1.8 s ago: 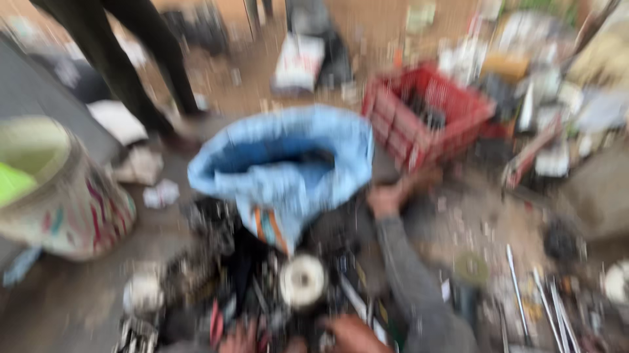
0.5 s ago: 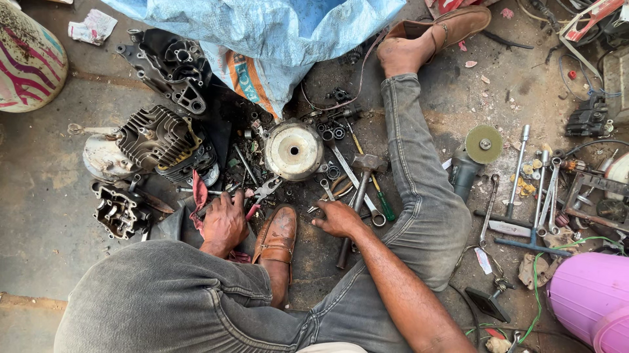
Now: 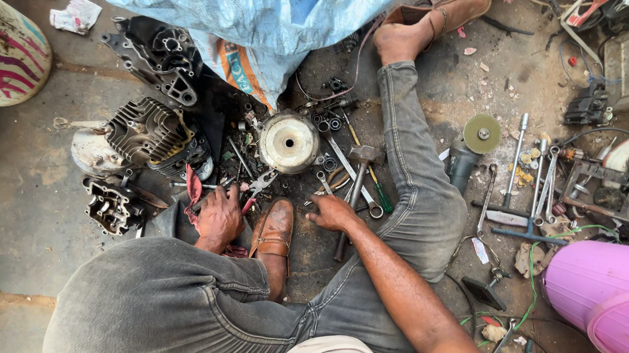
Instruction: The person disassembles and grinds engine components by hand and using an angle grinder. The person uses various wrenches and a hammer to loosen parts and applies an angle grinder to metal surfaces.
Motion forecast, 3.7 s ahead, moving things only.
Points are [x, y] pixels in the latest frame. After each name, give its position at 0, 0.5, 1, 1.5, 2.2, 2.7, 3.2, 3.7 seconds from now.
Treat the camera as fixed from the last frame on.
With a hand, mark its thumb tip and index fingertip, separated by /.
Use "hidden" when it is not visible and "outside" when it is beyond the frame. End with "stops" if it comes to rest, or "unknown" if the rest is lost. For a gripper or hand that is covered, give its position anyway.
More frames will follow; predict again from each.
red-handled pliers: [255, 189] [255, 189] [255, 189] [255, 189] [255, 189] [244, 200] [205, 170] [65, 156]
left hand: [239, 209]/[233, 190] [251, 203]/[234, 188] [242, 209]/[235, 188] [243, 209]/[233, 191] [248, 223]/[232, 198] [238, 208]/[226, 190] [204, 212]/[201, 191] [109, 178]/[114, 146]
right hand: [309, 218]/[311, 197] [309, 218]/[310, 198] [309, 219]/[310, 199] [310, 219]/[312, 200] [312, 220]/[315, 203] [312, 220]/[316, 203] [435, 233]/[437, 204] outside

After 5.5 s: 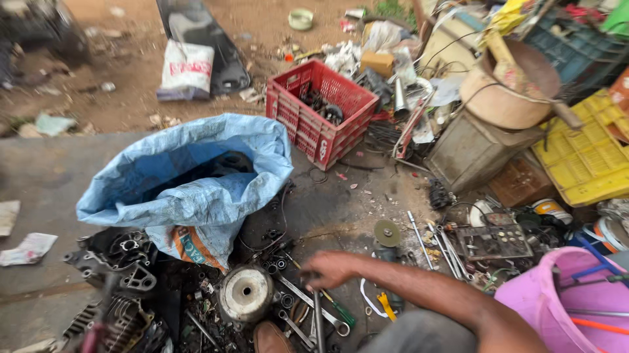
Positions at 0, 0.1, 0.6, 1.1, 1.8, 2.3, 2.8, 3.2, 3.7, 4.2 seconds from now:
red-handled pliers: [101, 316] [70, 324] [76, 297] outside outside outside outside outside outside outside
left hand: [106, 351]/[103, 332] outside/[86, 335] [84, 340]/[84, 326] outside outside outside outside outside outside outside
right hand: [309, 290]/[300, 278] [297, 290]/[285, 275] [250, 328]/[228, 307] [248, 323]/[223, 305] [134, 320]/[109, 277] [68, 288]/[22, 225] outside/[77, 324] [130, 350]/[103, 300] [174, 314]/[159, 270] [201, 294]/[189, 258]

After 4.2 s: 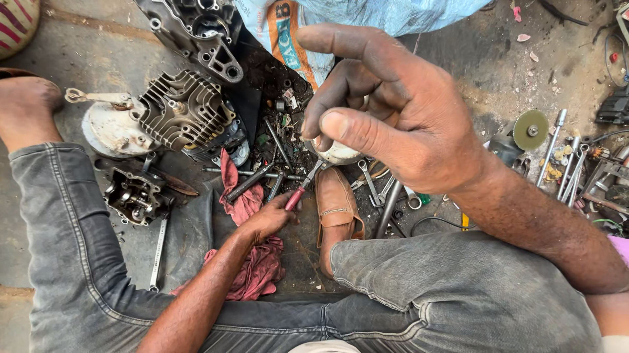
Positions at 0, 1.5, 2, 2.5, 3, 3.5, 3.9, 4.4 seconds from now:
red-handled pliers: [300, 191] [299, 172] [302, 170] [304, 172] [301, 180] [302, 184] [305, 176] [303, 183]
left hand: [296, 222]/[300, 207] [300, 188]/[299, 195] [309, 192]/[301, 190] [306, 187]/[302, 195] [289, 183]/[285, 177] [279, 170]/[273, 150] [304, 200]/[299, 168] [304, 206]/[295, 181]

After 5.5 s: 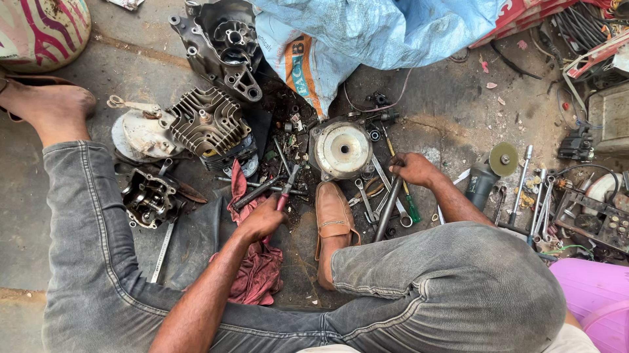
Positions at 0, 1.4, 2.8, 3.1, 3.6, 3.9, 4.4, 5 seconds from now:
red-handled pliers: [285, 194] [302, 194] [311, 196] [310, 196] [307, 199] [314, 206] [322, 208] [317, 206]
left hand: [287, 222]/[279, 205] [300, 213]/[298, 190] [296, 215]/[299, 204] [298, 211]/[296, 201] [303, 216]/[296, 202] [312, 222]/[303, 212] [322, 224]/[318, 222] [314, 224]/[312, 214]
right hand: [390, 169]/[392, 167] [388, 169]/[388, 164] [366, 145]/[363, 124] [363, 144]/[360, 123] [390, 145]/[387, 131] [392, 146]/[387, 136] [363, 149]/[361, 138] [380, 172]/[379, 159]

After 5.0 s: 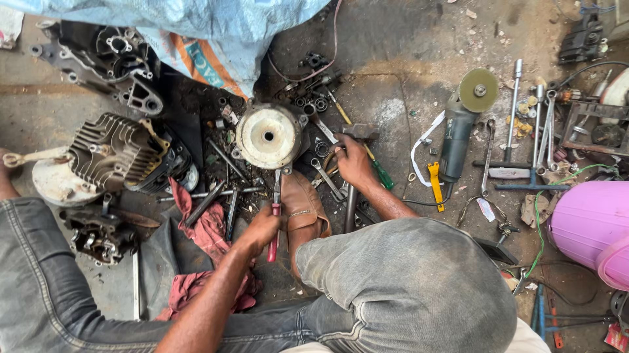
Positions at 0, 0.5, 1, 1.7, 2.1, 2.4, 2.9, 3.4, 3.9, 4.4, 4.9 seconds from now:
red-handled pliers: [276, 207] [271, 202] [269, 200] [271, 194] [271, 189] [260, 188] [241, 229] [243, 226] [228, 236] stops
angle grinder: [461, 122] [461, 122] [461, 122] [461, 122] [461, 122] [461, 122] [462, 114] [452, 139] [393, 129] [394, 136] [372, 125]
left hand: [284, 222]/[282, 211] [272, 222]/[270, 213] [271, 222]/[271, 210] [283, 205]/[265, 200] [270, 205]/[261, 204] [262, 199]/[251, 198] [239, 234]/[236, 231] [256, 235]/[247, 234] [355, 212]/[338, 166] [380, 212]/[361, 160] [360, 198]/[346, 169]
right hand: [339, 150]/[336, 136] [338, 151]/[336, 136] [336, 153]/[333, 138] [337, 154]/[333, 139] [366, 208]/[366, 197] [407, 197]/[413, 188] [438, 130]/[468, 121] [433, 161]/[444, 153] [378, 147]/[389, 131] [370, 150]/[380, 127] [410, 120]/[351, 114]

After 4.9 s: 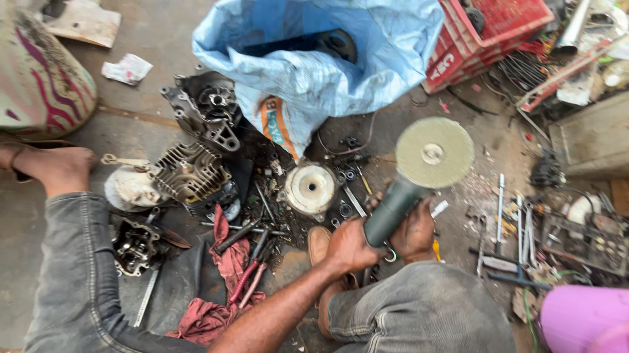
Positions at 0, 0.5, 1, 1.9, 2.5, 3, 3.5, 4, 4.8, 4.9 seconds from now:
angle grinder: [408, 190] [417, 193] [412, 181] [414, 194] [397, 198] [372, 196] [371, 198] [376, 202] [367, 200] [367, 201]
left hand: [384, 252]/[373, 226] [377, 254]/[366, 235] [378, 252]/[371, 241] [390, 262]/[380, 247] [310, 199]/[281, 177] [317, 194]/[285, 182] [324, 215]/[294, 163] [329, 216]/[301, 163] [326, 216]/[293, 166] [326, 217]/[293, 167]
right hand: [436, 194]/[389, 181] [444, 202]/[395, 194] [447, 206]/[406, 195] [446, 206]/[408, 203] [399, 210]/[399, 209] [374, 217]/[383, 213] [371, 219]/[388, 211] [376, 223]/[396, 213] [370, 219]/[387, 208] [370, 219]/[387, 210]

